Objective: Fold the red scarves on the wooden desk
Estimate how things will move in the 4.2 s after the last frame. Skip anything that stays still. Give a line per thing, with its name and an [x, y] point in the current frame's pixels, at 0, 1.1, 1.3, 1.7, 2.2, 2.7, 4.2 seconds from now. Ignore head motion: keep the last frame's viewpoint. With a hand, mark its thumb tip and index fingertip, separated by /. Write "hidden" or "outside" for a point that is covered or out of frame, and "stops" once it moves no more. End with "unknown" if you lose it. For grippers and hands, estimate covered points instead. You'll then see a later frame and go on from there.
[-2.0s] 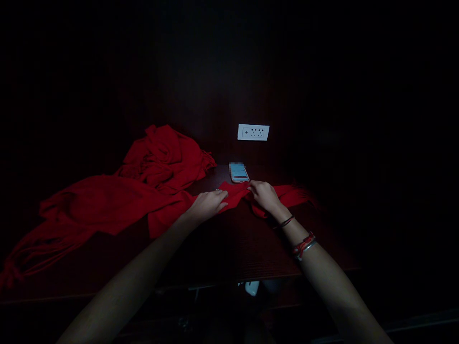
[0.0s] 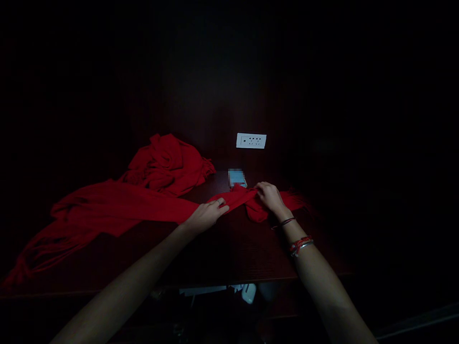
long red fringed scarf: [165, 207] [163, 195] [158, 207] [173, 213] [171, 212] stops
left hand: [218, 212]/[226, 211] [163, 175]/[161, 173] unknown
right hand: [259, 191]/[254, 190] [241, 199]/[239, 199] [238, 200]/[237, 202] [240, 197]/[238, 196] [244, 197]/[244, 198] [239, 199]/[239, 200] [244, 196]/[244, 197]

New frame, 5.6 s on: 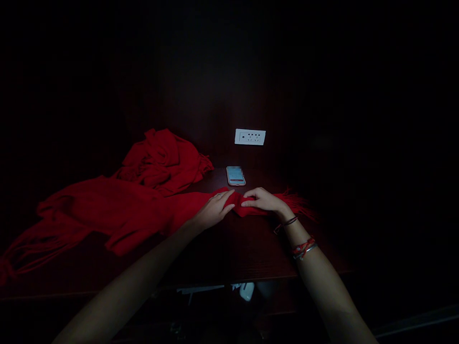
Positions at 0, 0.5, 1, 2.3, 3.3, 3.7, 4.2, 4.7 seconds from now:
left hand: [234, 205]/[234, 191] [218, 192]/[218, 193] [232, 205]/[234, 191] [227, 197]/[226, 199] [232, 201]/[233, 194] [226, 197]/[229, 198] [229, 199]/[227, 198] [226, 196]/[225, 197]
right hand: [243, 205]/[245, 207] [251, 204]/[253, 205] [242, 198]/[240, 199] [235, 206]/[233, 198] [240, 200]/[242, 204] [241, 197]/[239, 197] stops

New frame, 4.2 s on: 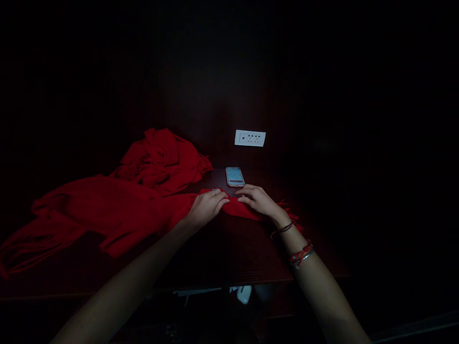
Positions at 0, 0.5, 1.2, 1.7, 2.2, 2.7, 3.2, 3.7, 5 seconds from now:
long red fringed scarf: [162, 212] [163, 211] [159, 210] [158, 212] [159, 213] [158, 211] [159, 210] [158, 211] [146, 207]
left hand: [228, 200]/[225, 199] [225, 197]/[224, 198] [216, 191]/[214, 192] [225, 197]/[222, 199] [227, 203]/[225, 204] [223, 199]/[219, 200] [221, 198]/[217, 198] [223, 199]/[219, 200] [203, 210]/[198, 217]
right hand: [238, 198]/[236, 198] [240, 196]/[238, 195] [249, 205]/[251, 207] [275, 186]/[273, 191] [246, 215]/[242, 203] [241, 202]/[240, 202] [248, 201]/[247, 204] [243, 207]/[243, 210] [287, 193]/[287, 198]

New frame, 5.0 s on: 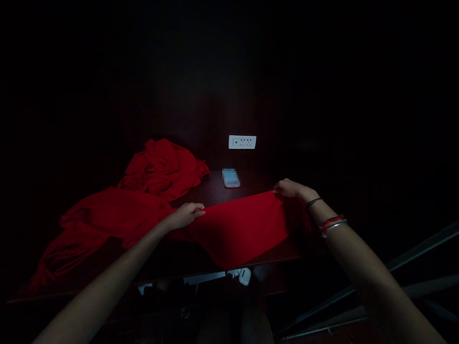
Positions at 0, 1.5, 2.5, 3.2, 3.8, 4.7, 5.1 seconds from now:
long red fringed scarf: [158, 213] [161, 219] [163, 230] [157, 214] [157, 216] [154, 206] [163, 229]
left hand: [206, 212]/[202, 218] [203, 198]/[199, 202] [214, 209]/[208, 211] [223, 211]/[221, 204] [220, 199]/[220, 201] [209, 193]/[207, 198] [205, 190]/[201, 194]
right hand: [276, 191]/[276, 195] [290, 185]/[288, 187] [231, 216]/[225, 201] [232, 202]/[232, 205] [241, 206]/[244, 208] [261, 207]/[263, 210] [250, 207]/[254, 209]

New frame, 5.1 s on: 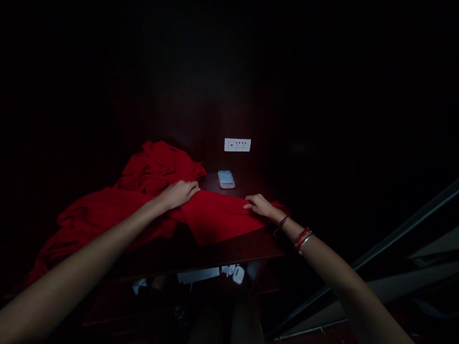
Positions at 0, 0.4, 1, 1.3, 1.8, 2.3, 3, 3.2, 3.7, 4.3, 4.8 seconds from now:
long red fringed scarf: [159, 226] [163, 228] [163, 229] [155, 211] [161, 215] [160, 212] [166, 215] stops
left hand: [200, 189]/[196, 194] [208, 194]/[203, 195] [208, 193]/[204, 193] [207, 190]/[203, 192] [206, 189]/[204, 192] [205, 192]/[206, 191] [225, 200]/[226, 193] [224, 197]/[225, 198] [223, 196]/[224, 198] [224, 200]/[224, 200] [222, 198]/[221, 201]
right hand: [244, 207]/[247, 209] [235, 210]/[231, 201] [234, 202]/[235, 202] [235, 196]/[236, 199] [233, 197]/[235, 201] [235, 198]/[236, 197] [231, 196]/[230, 200] [232, 197]/[231, 200] [234, 199]/[233, 201] [234, 201]/[234, 203] [237, 201]/[238, 204]

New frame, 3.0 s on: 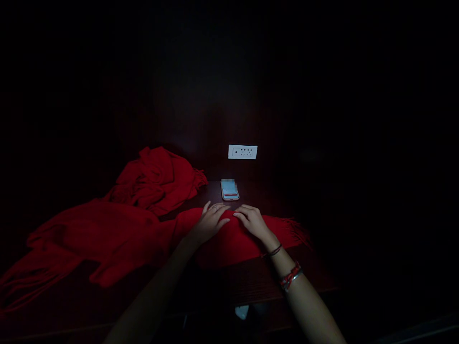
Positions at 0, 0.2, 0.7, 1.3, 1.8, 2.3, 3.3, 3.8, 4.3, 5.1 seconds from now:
left hand: [228, 217]/[229, 209] [227, 214]/[227, 215] [225, 212]/[227, 215] [226, 217]/[226, 217] [224, 215]/[223, 218] [217, 210]/[216, 212] [222, 214]/[220, 216] [224, 217]/[225, 217] [222, 215]/[220, 215] [219, 213]/[219, 213]
right hand: [235, 213]/[234, 217] [236, 214]/[235, 217] [238, 216]/[236, 218] [238, 218]/[238, 220] [242, 218]/[242, 221] [250, 214]/[250, 217] [238, 223]/[237, 209] [230, 225]/[227, 220] [248, 205]/[242, 204] [233, 215]/[231, 201]

